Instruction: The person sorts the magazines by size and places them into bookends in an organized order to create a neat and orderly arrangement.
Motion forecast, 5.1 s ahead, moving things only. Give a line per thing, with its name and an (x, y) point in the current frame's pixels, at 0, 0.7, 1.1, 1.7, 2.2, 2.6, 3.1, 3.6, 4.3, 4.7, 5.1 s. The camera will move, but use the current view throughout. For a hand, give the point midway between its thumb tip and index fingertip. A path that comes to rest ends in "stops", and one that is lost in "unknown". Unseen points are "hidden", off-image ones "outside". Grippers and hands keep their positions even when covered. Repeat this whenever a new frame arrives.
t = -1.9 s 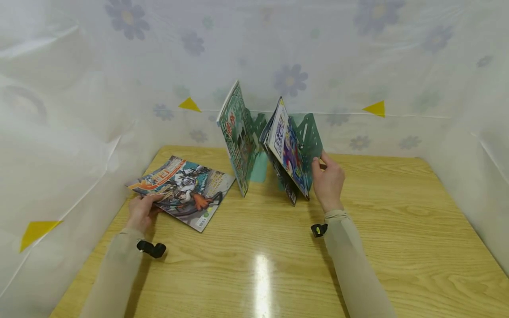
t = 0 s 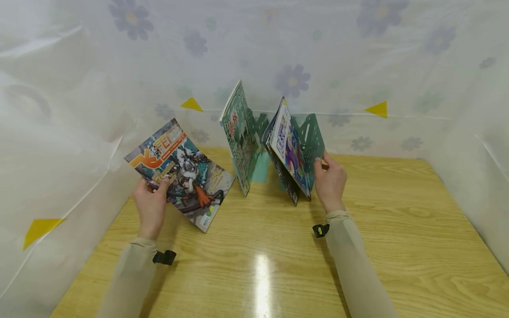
magazine with orange title and illustrated cover: (183, 176) (184, 171) (185, 173) (188, 178) (190, 184) (192, 190) (192, 190) (193, 190) (206, 188) (210, 182) (217, 174)
left hand: (165, 173) (171, 177) (174, 182) (178, 191) (182, 201) (183, 207) (182, 208) (184, 211) (197, 207) (201, 199) (207, 192)
right hand: (321, 152) (321, 152) (321, 152) (321, 152) (321, 152) (321, 152) (315, 148) (302, 141) stops

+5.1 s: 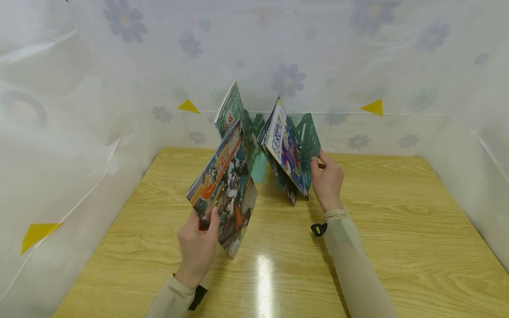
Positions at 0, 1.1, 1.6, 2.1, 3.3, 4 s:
magazine with orange title and illustrated cover: (227, 188) (234, 176) (232, 173) (237, 163) (242, 152) (244, 146)
left hand: (217, 207) (223, 190) (222, 188) (229, 180) (237, 165) (240, 156)

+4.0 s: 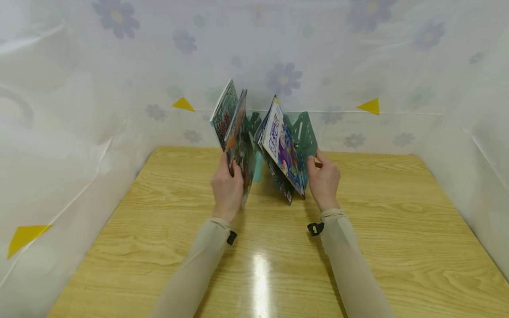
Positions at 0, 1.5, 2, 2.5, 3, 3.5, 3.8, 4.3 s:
magazine with orange title and illustrated cover: (240, 145) (247, 131) (244, 133) (243, 134) (244, 138) (243, 140) stops
left hand: (236, 155) (245, 142) (243, 144) (248, 146) (249, 156) (244, 162) (242, 164) (241, 165)

